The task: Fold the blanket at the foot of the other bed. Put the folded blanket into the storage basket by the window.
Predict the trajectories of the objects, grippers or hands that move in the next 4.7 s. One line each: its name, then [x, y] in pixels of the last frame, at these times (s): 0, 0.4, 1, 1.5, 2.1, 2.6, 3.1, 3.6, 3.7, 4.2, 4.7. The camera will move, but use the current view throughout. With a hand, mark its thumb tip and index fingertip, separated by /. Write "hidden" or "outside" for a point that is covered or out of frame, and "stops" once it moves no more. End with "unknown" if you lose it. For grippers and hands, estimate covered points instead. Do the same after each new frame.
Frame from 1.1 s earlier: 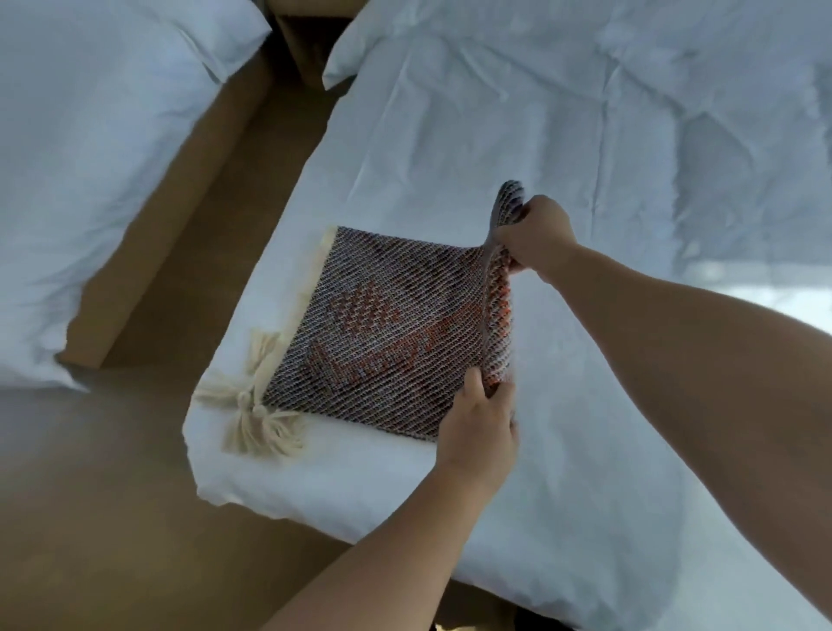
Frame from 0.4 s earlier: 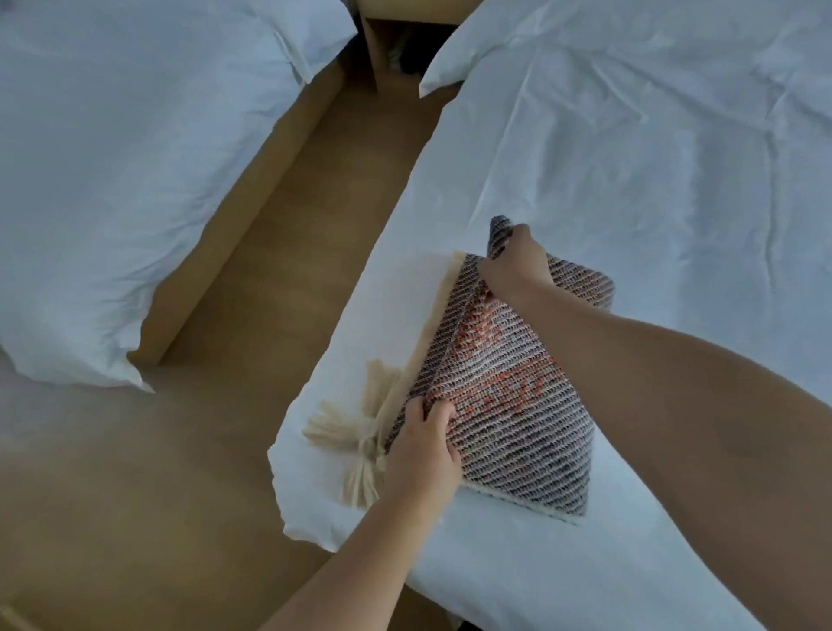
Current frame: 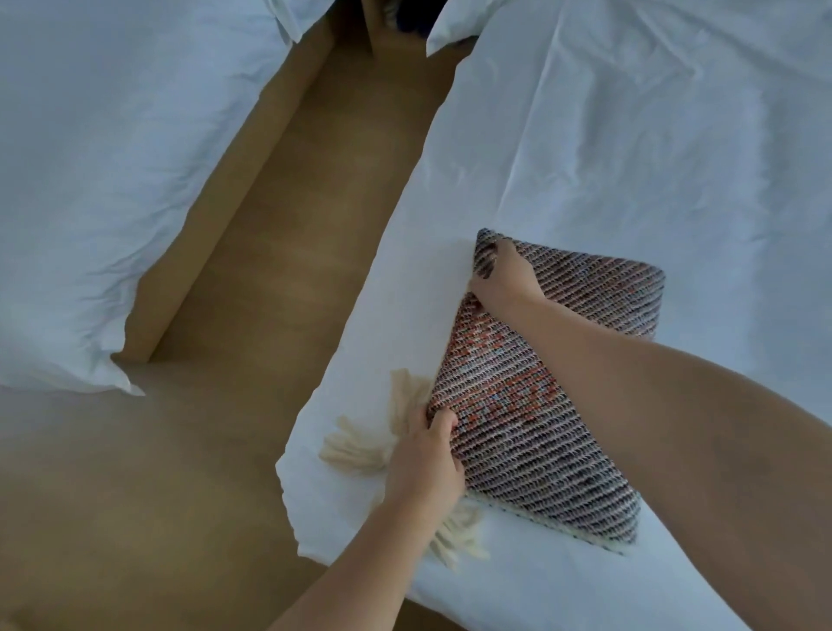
woven blanket with tassels: [536, 390] [553, 391] [544, 387] [560, 390] hidden hidden hidden hidden hidden hidden hidden
left hand: [451, 447]/[457, 415] [496, 394]/[462, 348] [489, 340]/[456, 322] [530, 315]/[507, 302] unknown
right hand: [479, 277]/[498, 240] [526, 315]/[547, 274] [599, 376]/[640, 348] [646, 361]/[662, 357] unknown

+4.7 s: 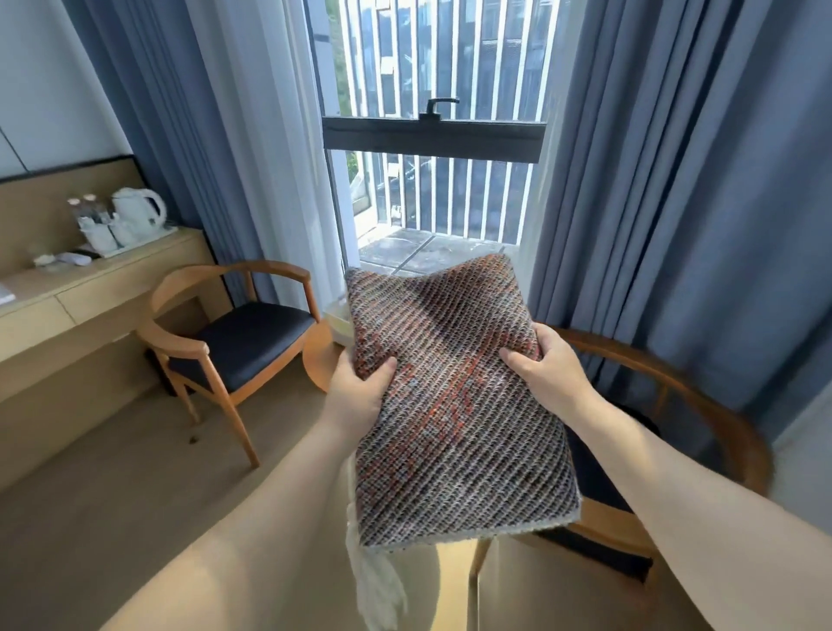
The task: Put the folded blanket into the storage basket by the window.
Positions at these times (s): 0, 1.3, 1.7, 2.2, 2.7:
woven blanket with tassels: [452, 403] [416, 224] [396, 282] [383, 309] [381, 313]
left hand: [394, 355]/[376, 337] [389, 216]/[382, 216] [367, 277]/[356, 282] [352, 304]/[340, 315] [395, 316]/[381, 309]
right hand: [497, 348]/[503, 327] [432, 210]/[435, 204] [402, 264]/[403, 260] [385, 286]/[387, 285] [400, 309]/[400, 301]

